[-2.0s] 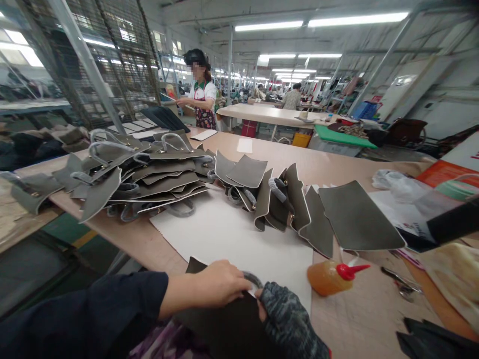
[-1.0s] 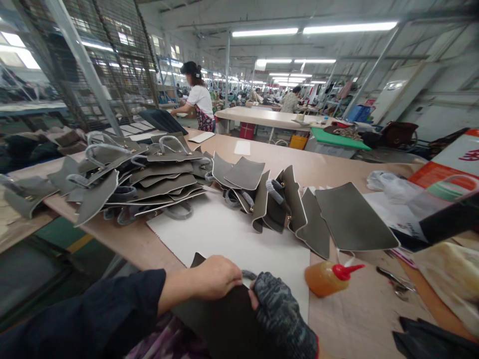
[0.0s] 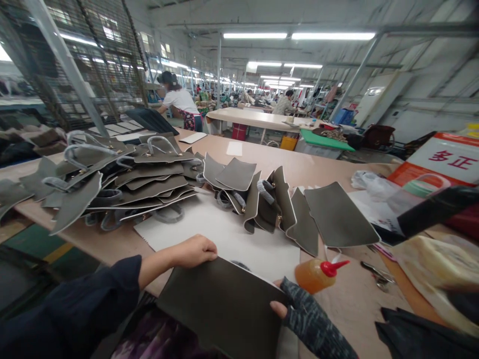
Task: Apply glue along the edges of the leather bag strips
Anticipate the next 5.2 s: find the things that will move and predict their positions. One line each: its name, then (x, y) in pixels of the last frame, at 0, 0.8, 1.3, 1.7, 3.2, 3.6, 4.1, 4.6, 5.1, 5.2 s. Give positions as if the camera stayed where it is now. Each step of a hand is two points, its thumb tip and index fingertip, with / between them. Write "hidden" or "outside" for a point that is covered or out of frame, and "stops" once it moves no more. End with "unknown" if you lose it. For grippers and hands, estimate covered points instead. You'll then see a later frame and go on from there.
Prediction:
amber glue bottle with red nozzle: (314, 275) (314, 275) (314, 275) (314, 275) hidden hidden hidden (328, 293) (291, 294) (288, 295)
olive leather bag panel with handle: (221, 306) (227, 314) (225, 313) (237, 292) (333, 202) stops
olive leather bag panel with handle: hidden hidden hidden hidden (149, 201) (162, 197) (218, 255) (205, 260) (193, 268) (193, 267)
left hand: (214, 257)/(213, 264) (254, 278)/(252, 284) (244, 275)/(241, 281) (240, 275)/(238, 285) (155, 208)/(162, 201) (158, 201)/(163, 198) (186, 265)/(202, 253) (177, 280)/(190, 270) (201, 291)/(208, 276) (203, 293)/(208, 277)
right hand: (272, 299)/(270, 292) (268, 285)/(264, 286) (260, 284)/(260, 286) (262, 283)/(264, 274) unknown

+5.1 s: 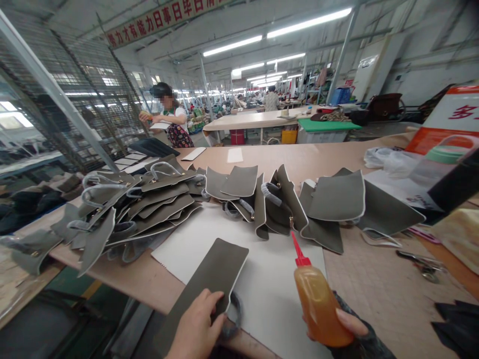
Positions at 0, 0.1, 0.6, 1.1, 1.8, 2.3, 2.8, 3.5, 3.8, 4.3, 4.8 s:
amber glue bottle with red nozzle: (319, 302) (316, 304) (330, 299) (316, 298) (318, 305) (311, 291) (291, 270) (290, 261) (290, 264) (290, 279) (291, 306)
olive leather bag panel with handle: (206, 291) (206, 290) (216, 303) (232, 302) (220, 290) stops
left hand: (217, 315)/(223, 297) (219, 317)/(223, 298) (196, 303)/(201, 306) (207, 291)/(217, 283) (254, 290)/(250, 289) (243, 283)/(248, 281) (242, 281)/(248, 284) (245, 281)/(250, 282) stops
right hand: (336, 309)/(313, 294) (340, 314)/(316, 289) (354, 306)/(326, 298) (339, 305)/(325, 284) (345, 300)/(332, 285) (327, 283)/(326, 277) (298, 267)/(300, 256) (297, 259)/(298, 247) (298, 260)/(298, 248) (301, 274)/(300, 262) (303, 299)/(300, 285)

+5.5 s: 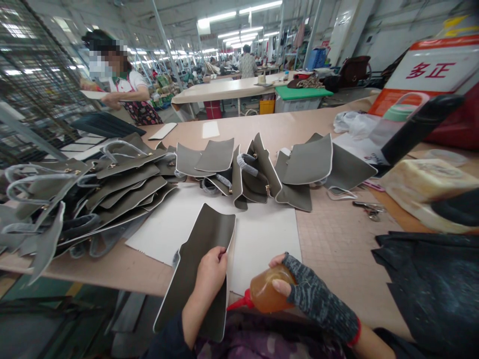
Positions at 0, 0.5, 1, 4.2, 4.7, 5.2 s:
amber glue bottle with red nozzle: (269, 290) (294, 251) (291, 255) hidden (293, 261) (290, 256)
olive leather bag panel with handle: (196, 270) (197, 268) (202, 267) (217, 149) stops
left hand: (224, 254)/(227, 252) (226, 260)/(234, 248) (223, 279)/(232, 247) unknown
right hand: (278, 280)/(275, 268) (304, 243)/(285, 244) (299, 244)/(283, 243) unknown

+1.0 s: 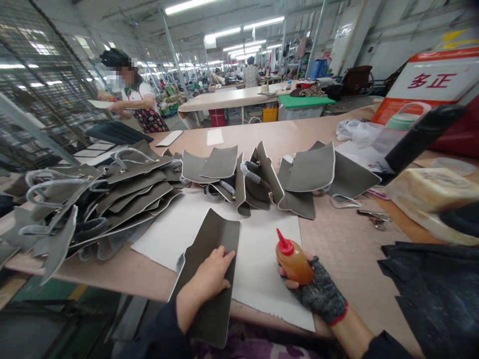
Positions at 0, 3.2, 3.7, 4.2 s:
olive leather bag panel with handle: (206, 271) (222, 156) stops

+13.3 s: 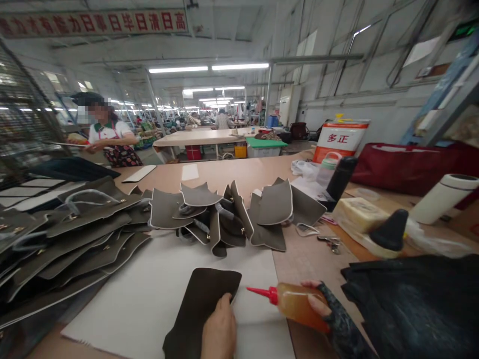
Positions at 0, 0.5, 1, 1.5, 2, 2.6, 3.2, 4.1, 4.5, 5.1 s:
amber glue bottle with red nozzle: (299, 304) (276, 290) (273, 279) (273, 276) (281, 301) (298, 348) (289, 306) (279, 266) (273, 284) (273, 283)
olive leather bag panel with handle: (201, 314) (206, 327) (210, 335) (211, 335) (211, 339) (213, 344) (214, 343) (208, 339) (211, 333) (210, 335)
left hand: (226, 311)/(229, 296) (230, 295)/(230, 286) (235, 295)/(233, 286) (236, 295)/(233, 287) (237, 296)/(234, 287) (239, 297)/(235, 287) (238, 298)/(238, 293) (189, 312)/(185, 308) (187, 319)/(179, 310) (189, 333)/(169, 315)
right hand: (304, 297)/(299, 284) (283, 288)/(283, 277) (278, 278)/(277, 265) (279, 274)/(278, 262) (286, 295)/(284, 283) (305, 340)/(297, 322) unknown

